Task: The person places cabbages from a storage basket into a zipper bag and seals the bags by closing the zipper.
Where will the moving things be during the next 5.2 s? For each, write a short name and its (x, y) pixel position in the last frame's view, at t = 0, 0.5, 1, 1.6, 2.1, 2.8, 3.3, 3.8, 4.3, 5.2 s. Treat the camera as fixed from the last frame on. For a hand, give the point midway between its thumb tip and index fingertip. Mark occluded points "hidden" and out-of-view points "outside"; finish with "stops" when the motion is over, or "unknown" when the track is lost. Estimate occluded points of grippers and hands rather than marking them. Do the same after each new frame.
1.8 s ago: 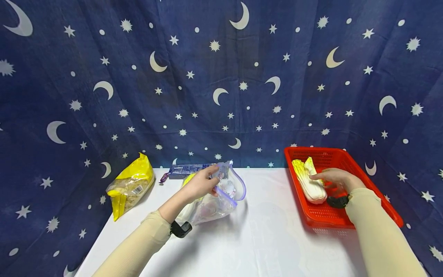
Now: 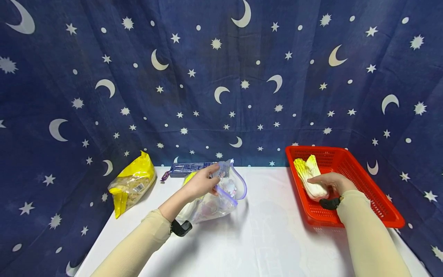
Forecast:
napa cabbage: (311, 178) (311, 179) (312, 179) (319, 171) (318, 158) (285, 158) (260, 173) (247, 182) (247, 188) (245, 191)
right hand: (316, 185) (320, 185) (321, 184) (325, 174) (325, 159) (293, 160) (269, 177) (255, 185) (251, 190) (245, 194)

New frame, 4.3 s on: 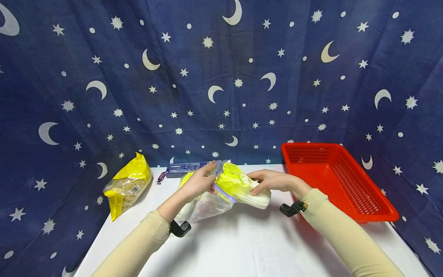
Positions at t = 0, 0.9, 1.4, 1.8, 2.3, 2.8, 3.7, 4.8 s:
napa cabbage: (242, 187) (240, 189) (238, 189) (236, 187) (234, 186) (232, 186) (230, 185) (226, 186)
left hand: (218, 171) (221, 173) (222, 174) (223, 175) (224, 178) (223, 182) (224, 181) (221, 178)
right hand: (247, 189) (241, 193) (238, 192) (239, 185) (238, 184) (237, 183) (236, 186) (239, 183)

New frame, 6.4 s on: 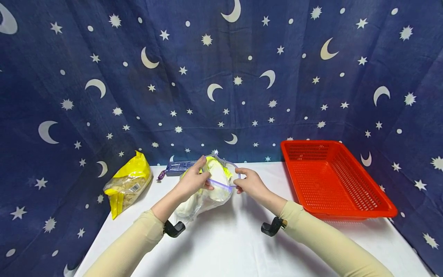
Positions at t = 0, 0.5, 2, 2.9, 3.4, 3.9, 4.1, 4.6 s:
napa cabbage: (217, 179) (215, 174) (222, 170) (226, 176) (229, 182) stops
clear zipper bag with purple seal: (206, 192) (208, 188) (218, 181) (226, 179) stops
napa cabbage: (188, 202) (190, 199) (209, 196) (220, 196) hidden hidden hidden hidden
left hand: (209, 167) (205, 163) (208, 155) (210, 149) (214, 154) (214, 153) (215, 154) (214, 147)
right hand: (236, 177) (236, 170) (241, 154) (244, 145) (242, 150) (242, 148) (241, 149) (237, 163)

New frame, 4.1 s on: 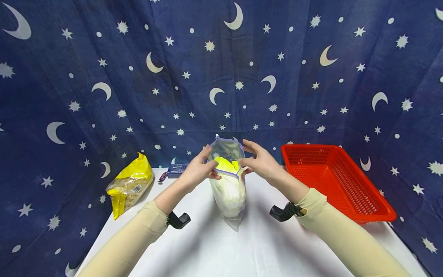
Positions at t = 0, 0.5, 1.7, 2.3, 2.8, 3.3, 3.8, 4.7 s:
napa cabbage: (229, 184) (229, 187) (231, 186) (230, 186) (228, 183) (233, 180) (237, 175) (237, 182)
clear zipper bag with purple seal: (228, 182) (227, 182) (229, 184) (227, 184) (228, 182) (233, 178) (236, 173) (235, 178)
napa cabbage: hidden hidden (220, 189) (217, 188) (219, 198) (225, 197) (231, 192) (231, 199)
left hand: (216, 156) (215, 149) (210, 139) (212, 140) (203, 146) (200, 151) (200, 152) (201, 158)
right hand: (242, 151) (238, 165) (237, 179) (239, 183) (253, 170) (266, 156) (269, 149) (268, 152)

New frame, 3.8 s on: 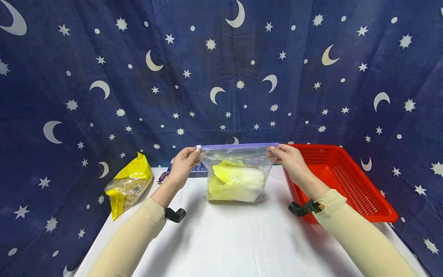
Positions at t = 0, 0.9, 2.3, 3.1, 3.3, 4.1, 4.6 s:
napa cabbage: (238, 175) (238, 182) (232, 181) stops
right hand: (271, 149) (270, 152) (205, 149) (201, 155) (200, 155) (200, 157) (205, 155)

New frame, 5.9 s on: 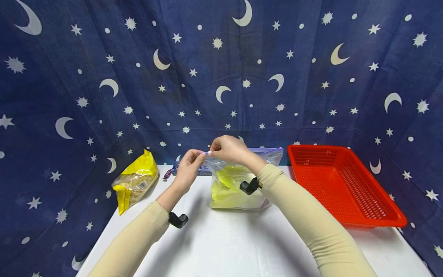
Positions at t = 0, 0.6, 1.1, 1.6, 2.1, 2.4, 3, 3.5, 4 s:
right hand: (212, 155) (216, 155) (221, 154) (226, 154) (232, 154) (236, 154) (242, 153) (247, 153) (251, 153)

